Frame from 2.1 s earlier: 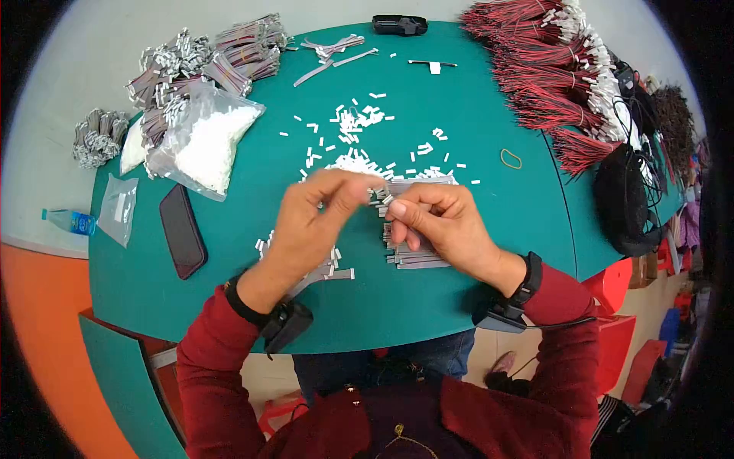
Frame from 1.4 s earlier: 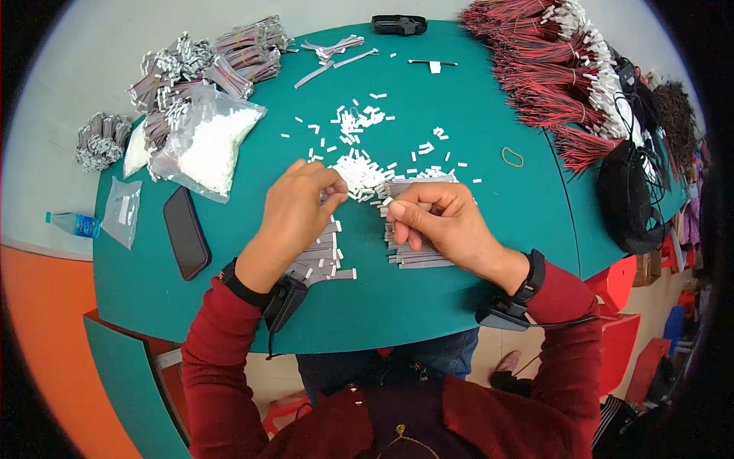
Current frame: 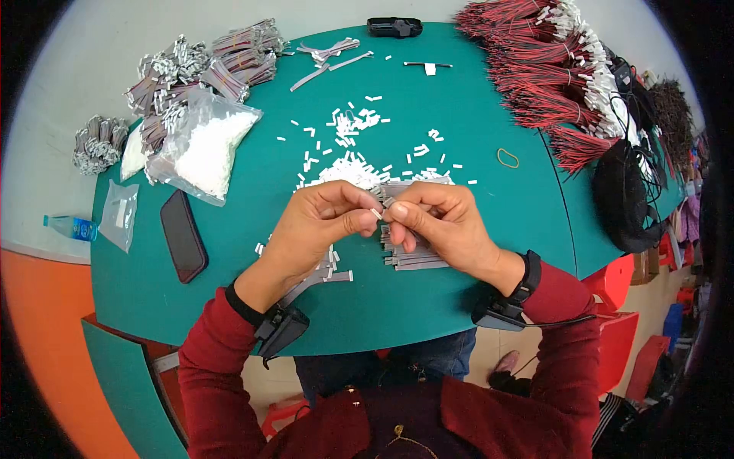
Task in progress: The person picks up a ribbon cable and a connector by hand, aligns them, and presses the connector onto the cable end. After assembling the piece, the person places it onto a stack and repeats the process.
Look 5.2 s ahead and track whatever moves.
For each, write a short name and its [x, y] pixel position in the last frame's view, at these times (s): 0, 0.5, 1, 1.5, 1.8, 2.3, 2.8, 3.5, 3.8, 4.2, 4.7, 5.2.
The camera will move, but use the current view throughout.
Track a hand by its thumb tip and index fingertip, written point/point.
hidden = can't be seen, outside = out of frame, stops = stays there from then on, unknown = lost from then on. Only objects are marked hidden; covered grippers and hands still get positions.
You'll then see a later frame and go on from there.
grey ribbon cable: [388, 213] [384, 217] [384, 219] [384, 220] [384, 219] [384, 221] [385, 222] [388, 222] [386, 219] [385, 229] [386, 222] [389, 196]
small white connector: [376, 213] [371, 210] [377, 216] [377, 216] [377, 218] [378, 220] [379, 220] [384, 218] [380, 217] [382, 225] [384, 215] [396, 233]
right hand: [397, 207]/[390, 223] [392, 224]/[394, 238] [389, 226]/[395, 243] [390, 224]/[394, 240] [390, 224]/[393, 241] [391, 223]/[394, 240] [390, 223]/[393, 241] [390, 224]/[399, 245] [390, 224]/[395, 242] [390, 232]/[397, 251] [388, 228]/[400, 245] [417, 178]/[416, 184]

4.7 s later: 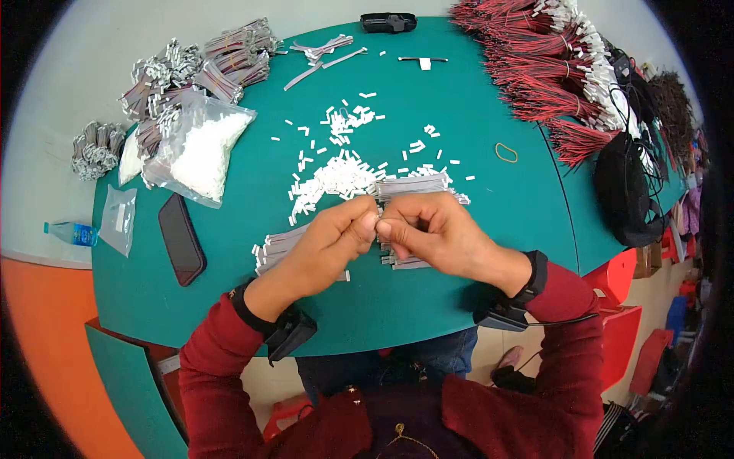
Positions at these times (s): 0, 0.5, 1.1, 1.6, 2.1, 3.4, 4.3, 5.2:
grey ribbon cable: [380, 221] [382, 195] [393, 225] [389, 226] [389, 230] [389, 227] [388, 231] [378, 219]
small white connector: [377, 215] [390, 233] [407, 257] [403, 259] [403, 260] [401, 256] [403, 261] hidden
left hand: [375, 215]/[368, 240] [355, 204]/[349, 227] [380, 212]/[378, 210] [366, 205]/[369, 206] [371, 212]/[371, 207] [364, 206]/[369, 207] [369, 211]/[374, 206] [366, 212]/[368, 209]
right hand: [381, 229]/[394, 245] [410, 176]/[409, 182] [389, 209]/[386, 221] [387, 212]/[383, 222] [384, 217]/[383, 227] [387, 212]/[379, 220] [383, 217]/[379, 224] [380, 222]/[379, 235]

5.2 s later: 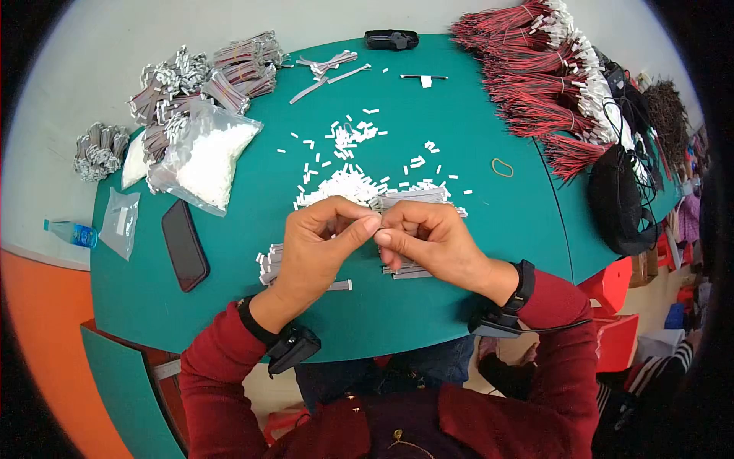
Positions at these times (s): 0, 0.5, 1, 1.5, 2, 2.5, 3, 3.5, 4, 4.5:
grey ribbon cable: [382, 229] [382, 229] [386, 212] [386, 212] [387, 219] [387, 218] [382, 224] [382, 227] stops
small white connector: hidden hidden hidden hidden [379, 228] [378, 226] [371, 215] [374, 223] stops
left hand: [371, 223]/[372, 220] [370, 222]/[370, 225] [330, 206]/[331, 195] [350, 209]/[345, 208] [375, 232]/[380, 220] [374, 229]/[377, 219] [364, 212]/[373, 204] [369, 219]/[380, 213] stops
right hand: [385, 232]/[383, 244] [383, 231]/[386, 251] [393, 214]/[391, 227] [394, 218]/[392, 231] [396, 219]/[392, 234] [396, 219]/[393, 233] [390, 226]/[390, 240] [388, 230]/[391, 244] stops

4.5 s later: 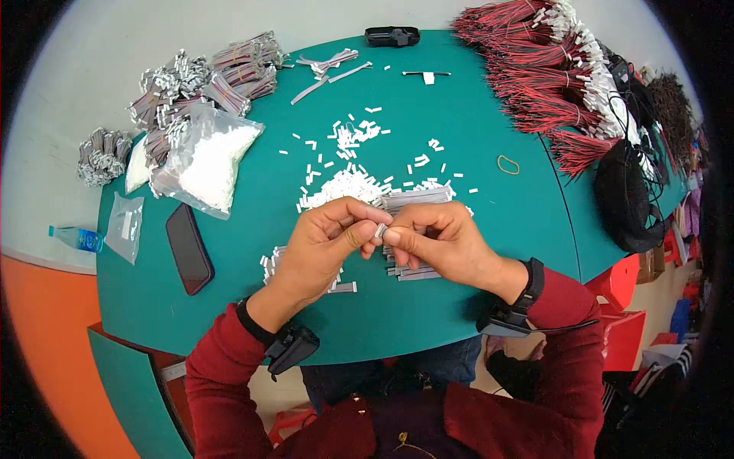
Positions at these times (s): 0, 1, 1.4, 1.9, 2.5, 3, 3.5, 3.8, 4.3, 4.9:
left hand: [373, 226]/[387, 219] [376, 230]/[387, 223] [381, 231]/[390, 223] [382, 231]/[389, 221] [365, 207]/[379, 215] [379, 231]/[370, 250] [379, 229]/[366, 248] [381, 232]/[368, 249] [385, 237]/[373, 256] [375, 220]/[368, 242]
right hand: [392, 235]/[391, 250] [392, 239]/[400, 256] [390, 239]/[403, 258] [391, 239]/[400, 254] [391, 231]/[392, 248] [390, 242]/[392, 257] [391, 239]/[392, 250] [388, 242]/[395, 257] [388, 245]/[398, 260] [392, 243]/[398, 266]

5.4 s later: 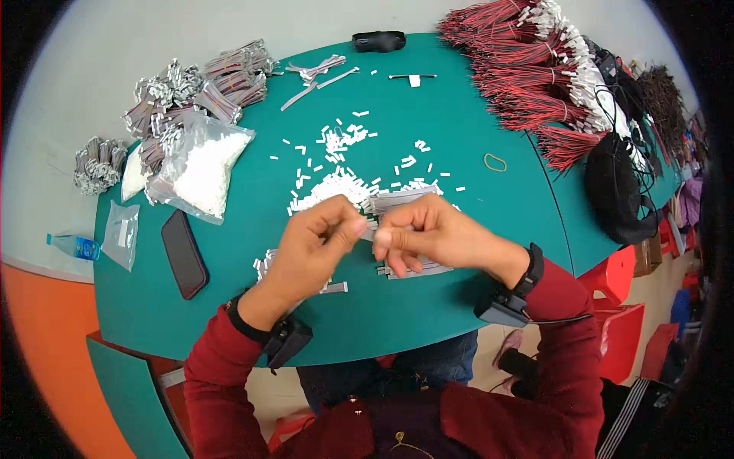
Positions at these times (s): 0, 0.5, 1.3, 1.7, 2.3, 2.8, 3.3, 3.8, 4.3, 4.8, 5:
grey ribbon cable: [369, 233] [346, 235] [296, 268] hidden hidden hidden hidden hidden hidden hidden hidden
grey ribbon cable: hidden hidden hidden hidden hidden [401, 217] [405, 206] [392, 191] [372, 227] [389, 246] [382, 251]
left hand: [363, 223]/[355, 238] [306, 233]/[298, 251] [268, 281]/[248, 278] [289, 231]/[283, 223] [326, 215]/[317, 217] [345, 233]/[342, 223] [364, 242]/[365, 234] [349, 218]/[357, 213] [362, 230]/[362, 223] [365, 236]/[364, 219] [367, 240]/[366, 229]
right hand: [381, 238]/[386, 259] [390, 229]/[387, 229] [423, 228]/[420, 220] [422, 219]/[418, 213] [420, 212]/[419, 205] [414, 216]/[414, 208] [413, 202]/[418, 196] [403, 194]/[393, 186] [380, 235]/[373, 234] [381, 233]/[371, 244] [375, 243]/[366, 249]

